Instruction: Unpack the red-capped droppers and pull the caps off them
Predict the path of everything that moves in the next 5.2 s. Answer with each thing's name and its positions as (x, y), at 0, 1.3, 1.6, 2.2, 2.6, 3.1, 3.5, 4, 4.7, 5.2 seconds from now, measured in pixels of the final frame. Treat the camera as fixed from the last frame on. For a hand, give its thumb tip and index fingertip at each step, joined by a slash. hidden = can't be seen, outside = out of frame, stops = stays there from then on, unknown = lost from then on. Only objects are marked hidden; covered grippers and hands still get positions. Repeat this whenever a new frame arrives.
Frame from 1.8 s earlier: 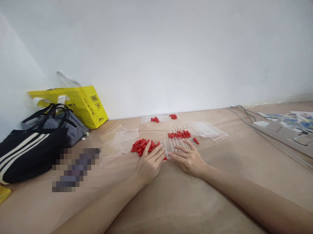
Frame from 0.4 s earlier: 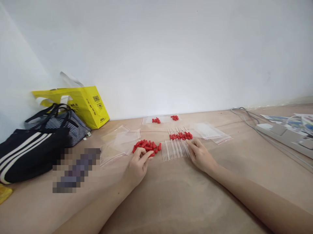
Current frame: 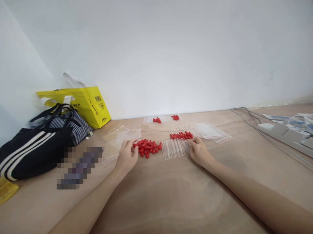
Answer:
red dropper cap: hidden hidden hidden (167, 160) (168, 162) (168, 167) (151, 160) (131, 145) (131, 150) (131, 150)
clear glass dropper tube: hidden hidden hidden (171, 160) (171, 162) (171, 166) (177, 161) (187, 145) hidden hidden
right hand: (192, 147)/(187, 147) (193, 144)/(191, 144) (193, 144)/(191, 145) (175, 164)/(172, 159) (176, 162)/(171, 159) (177, 165)/(174, 167) (181, 162)/(178, 162) (190, 145)/(186, 146) (190, 144)/(186, 145) (192, 131)/(193, 133)

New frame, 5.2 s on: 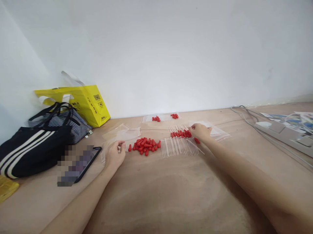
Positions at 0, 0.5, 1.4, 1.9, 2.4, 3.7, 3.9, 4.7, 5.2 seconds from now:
red dropper cap: (190, 135) (190, 135) (165, 159) (169, 163) (159, 162) (128, 149) stops
red dropper cap: hidden hidden hidden hidden hidden (190, 134) (188, 135) (167, 153) (170, 157)
clear glass dropper tube: hidden hidden hidden hidden hidden hidden hidden (174, 149) (174, 156)
left hand: (124, 144)/(125, 143) (155, 160)/(157, 161) (167, 160)/(167, 159) (166, 161)/(168, 162) (157, 161)/(161, 163) (127, 144)/(128, 145) (127, 144)/(128, 144) (169, 155)/(171, 152) (168, 159)/(171, 157)
right hand: (191, 129)/(192, 131) (188, 129)/(189, 129) (181, 158)/(179, 157) (179, 161)/(176, 163) (183, 159)/(179, 160) (194, 135)/(192, 133) (190, 133)/(189, 132) (170, 152)/(170, 153) (177, 158)/(173, 157)

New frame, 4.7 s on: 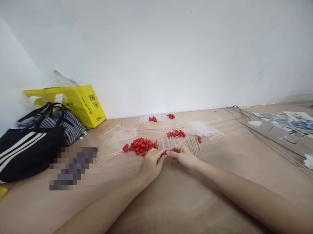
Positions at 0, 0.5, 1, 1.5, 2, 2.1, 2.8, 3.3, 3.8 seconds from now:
red dropper cap: (164, 153) (166, 157) (165, 161) (165, 161) (158, 156) (156, 154) (124, 147) hidden hidden
clear glass dropper tube: (171, 150) (171, 156) (170, 161) (170, 161) (186, 139) (185, 140) hidden hidden hidden
red dropper cap: hidden hidden hidden hidden hidden hidden hidden (181, 133) (169, 151)
left hand: (166, 155)/(168, 152) (165, 159)/(167, 157) (161, 160)/(166, 162) (159, 161)/(165, 161) (156, 158)/(160, 155) (154, 156)/(159, 152) (130, 144)/(128, 143) (129, 142)/(127, 140) (167, 151)/(169, 153)
right hand: (166, 152)/(166, 153) (173, 158)/(169, 157) (174, 159)/(172, 162) (176, 160)/(173, 163) (191, 145)/(184, 143) (192, 145)/(185, 144) (185, 140)/(183, 140) (183, 130)/(183, 133) (169, 154)/(169, 155)

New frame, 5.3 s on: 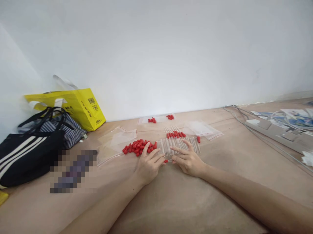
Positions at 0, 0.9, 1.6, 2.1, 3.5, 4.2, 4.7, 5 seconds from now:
red dropper cap: (165, 161) (129, 145) (130, 146) hidden hidden hidden hidden hidden
clear glass dropper tube: (170, 161) (188, 141) hidden hidden hidden hidden hidden hidden
red dropper cap: hidden hidden hidden (179, 135) (168, 159) (167, 163) (147, 149) (126, 140)
clear glass dropper tube: hidden hidden hidden hidden (172, 158) (171, 162) (186, 136) (186, 138)
left hand: (164, 161)/(166, 161) (130, 147)/(128, 144) (129, 144)/(127, 143) (136, 147)/(137, 146) (167, 160)/(169, 159) (163, 162)/(166, 163) (146, 148)/(150, 144) (126, 143)/(125, 139)
right hand: (174, 160)/(172, 162) (191, 143)/(188, 145) (186, 135)/(184, 135) (178, 133)/(179, 132) (178, 159)/(171, 159) (179, 161)/(173, 164) (189, 141)/(186, 144) (189, 142)/(187, 145)

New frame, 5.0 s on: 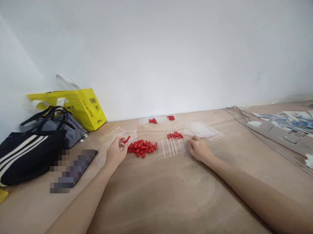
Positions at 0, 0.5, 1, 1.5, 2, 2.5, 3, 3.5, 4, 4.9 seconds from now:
red dropper cap: (127, 140) (127, 146) hidden hidden hidden hidden hidden hidden hidden hidden
red dropper cap: hidden hidden (179, 136) (170, 155) (165, 158) (169, 159) (168, 162) (159, 157) (127, 139) hidden
clear glass dropper tube: hidden hidden hidden (180, 153) (171, 158) (173, 159) (172, 161) (177, 150) (186, 141) hidden
left hand: (127, 143)/(125, 139) (127, 144)/(126, 143) (131, 143)/(130, 139) (167, 160)/(168, 151) (165, 159)/(166, 158) (168, 159)/(170, 158) (163, 160)/(169, 162) (154, 157)/(162, 157) (126, 142)/(128, 136) (134, 143)/(134, 142)
right hand: (190, 143)/(188, 145) (184, 133)/(182, 132) (174, 127)/(176, 125) (176, 157)/(175, 155) (177, 159)/(173, 158) (178, 159)/(172, 159) (178, 160)/(173, 162) (185, 152)/(178, 152) (192, 145)/(185, 144) (186, 154)/(184, 144)

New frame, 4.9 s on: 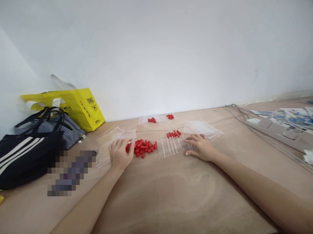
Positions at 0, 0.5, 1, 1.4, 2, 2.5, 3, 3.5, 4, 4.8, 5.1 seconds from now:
red dropper cap: hidden (179, 134) (180, 129) (166, 155) (164, 156) (165, 158) (141, 147) (134, 140) hidden hidden hidden
clear glass dropper tube: hidden hidden (176, 123) (175, 152) (169, 155) (170, 157) (179, 147) (182, 138) (182, 144) hidden hidden
left hand: (134, 144)/(133, 142) (157, 158)/(159, 158) (157, 158)/(159, 158) (166, 158)/(167, 150) (164, 157)/(166, 155) (160, 158)/(165, 159) (143, 151)/(149, 149) (132, 143)/(133, 137) (142, 144)/(141, 141) (161, 165)/(164, 166) (161, 161)/(164, 158)
right hand: (186, 153)/(184, 143) (178, 130)/(178, 128) (176, 124)/(176, 125) (171, 156)/(171, 153) (175, 156)/(167, 155) (178, 157)/(169, 158) (184, 150)/(177, 147) (187, 144)/(182, 144) (183, 145)/(180, 143) (175, 132)/(174, 131) (176, 135)/(177, 134)

